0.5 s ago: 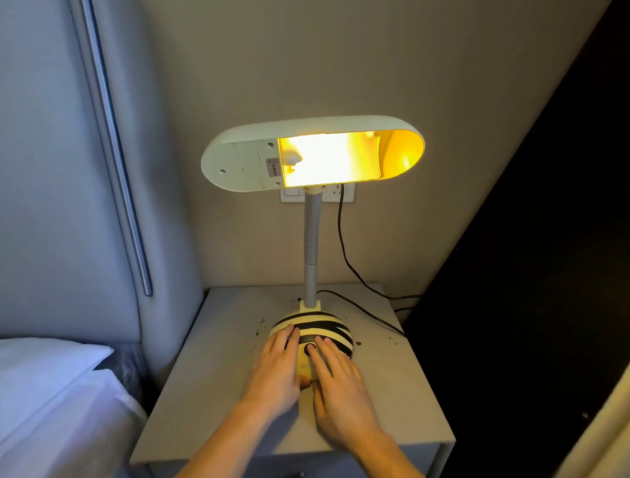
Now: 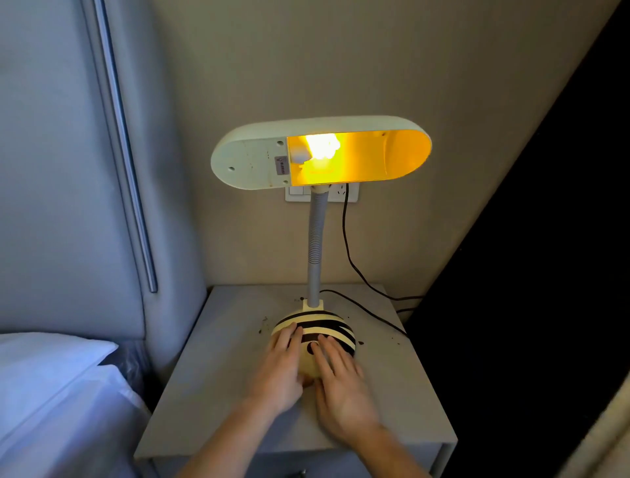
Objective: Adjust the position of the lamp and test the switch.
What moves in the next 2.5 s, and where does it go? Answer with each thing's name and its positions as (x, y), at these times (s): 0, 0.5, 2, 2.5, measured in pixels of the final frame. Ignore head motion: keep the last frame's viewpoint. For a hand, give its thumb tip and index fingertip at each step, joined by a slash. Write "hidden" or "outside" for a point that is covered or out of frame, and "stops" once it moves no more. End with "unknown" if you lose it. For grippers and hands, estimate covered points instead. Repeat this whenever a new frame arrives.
pale yellow desk lamp head: (321, 153) (321, 153) (308, 280) (318, 309)
left hand: (307, 367)/(300, 320) (313, 369)/(298, 319) (311, 374)/(299, 324) (307, 373)/(303, 333)
right hand: (317, 382)/(312, 344) (329, 320)/(334, 338) (272, 324)/(280, 265) (273, 355)/(290, 280)

